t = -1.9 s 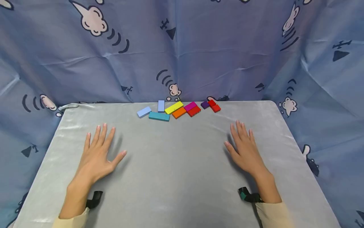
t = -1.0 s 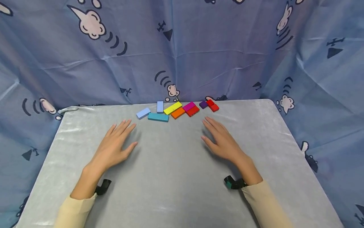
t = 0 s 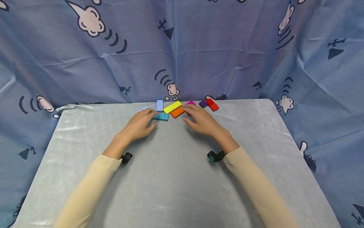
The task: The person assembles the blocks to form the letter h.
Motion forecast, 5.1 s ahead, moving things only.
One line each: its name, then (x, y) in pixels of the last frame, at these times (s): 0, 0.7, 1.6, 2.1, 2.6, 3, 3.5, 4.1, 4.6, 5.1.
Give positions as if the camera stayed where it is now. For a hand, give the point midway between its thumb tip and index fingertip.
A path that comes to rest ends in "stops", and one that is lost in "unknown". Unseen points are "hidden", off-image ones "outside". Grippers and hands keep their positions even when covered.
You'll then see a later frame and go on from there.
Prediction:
long teal block: (159, 117) (160, 117) (157, 124) (152, 131) (145, 141) (142, 152) (144, 161) (151, 173) (154, 177) (154, 178)
long yellow block: (172, 107) (171, 108) (168, 109) (167, 109) (165, 105) (161, 118) (163, 127) (160, 144) (158, 152) (159, 150)
left hand: (165, 118) (168, 118) (166, 124) (160, 130) (153, 139) (151, 149) (153, 159) (159, 172) (163, 170) (165, 182)
right hand: (189, 114) (176, 110) (174, 109) (174, 109) (172, 105) (169, 118) (170, 128) (167, 143) (166, 150) (163, 150)

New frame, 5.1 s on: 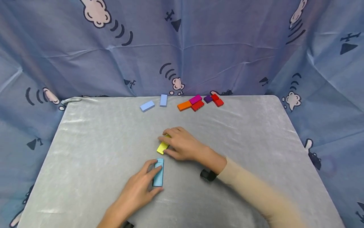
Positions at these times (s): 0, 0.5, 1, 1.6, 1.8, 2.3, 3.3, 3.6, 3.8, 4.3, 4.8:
left hand: (169, 176) (167, 177) (168, 178) (167, 178) (168, 178) (170, 180) (169, 181) (169, 180) (168, 175) (170, 167) (170, 167)
right hand: (167, 145) (169, 143) (167, 144) (165, 147) (165, 148) (165, 149) (166, 149) (166, 149) (166, 149) (169, 144) (173, 140)

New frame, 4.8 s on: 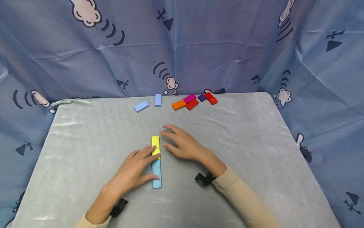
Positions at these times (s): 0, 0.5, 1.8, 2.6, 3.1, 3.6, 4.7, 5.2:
light blue block: (158, 100) (158, 100) (158, 100) (158, 101) (156, 102) (156, 106) (155, 127) (155, 129)
right hand: (168, 139) (168, 131) (165, 106) (163, 101) (162, 103) (161, 107) (160, 129) (161, 130)

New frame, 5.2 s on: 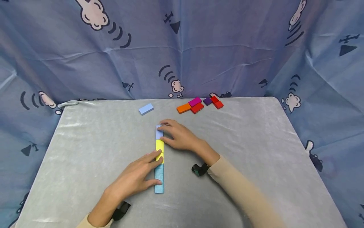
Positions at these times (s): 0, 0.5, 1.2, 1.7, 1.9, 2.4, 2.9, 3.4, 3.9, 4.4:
right hand: (166, 133) (185, 125) (182, 130) (177, 129) (176, 128) (170, 125) (166, 117) (160, 113) (152, 111) (149, 110)

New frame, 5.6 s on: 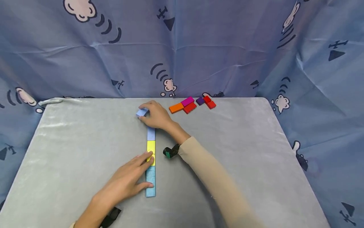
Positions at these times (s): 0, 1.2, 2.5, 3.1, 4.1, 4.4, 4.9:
light blue block: (142, 112) (152, 119) stops
right hand: (145, 113) (157, 120) (155, 123) (155, 123) (159, 116) (165, 111) (180, 108)

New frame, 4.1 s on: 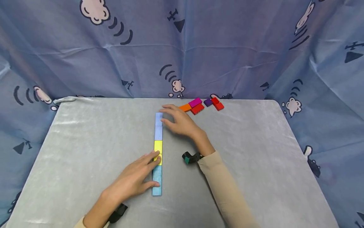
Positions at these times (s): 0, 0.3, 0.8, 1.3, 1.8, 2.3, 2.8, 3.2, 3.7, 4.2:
orange block: (185, 108) (185, 108) (185, 108) (182, 108) (181, 109) (184, 118) (188, 142) (194, 156) (194, 167) (195, 178)
right hand: (167, 116) (172, 112) (188, 108) (187, 108) (186, 108) (187, 117) (191, 142) (196, 156) (196, 168) (197, 179)

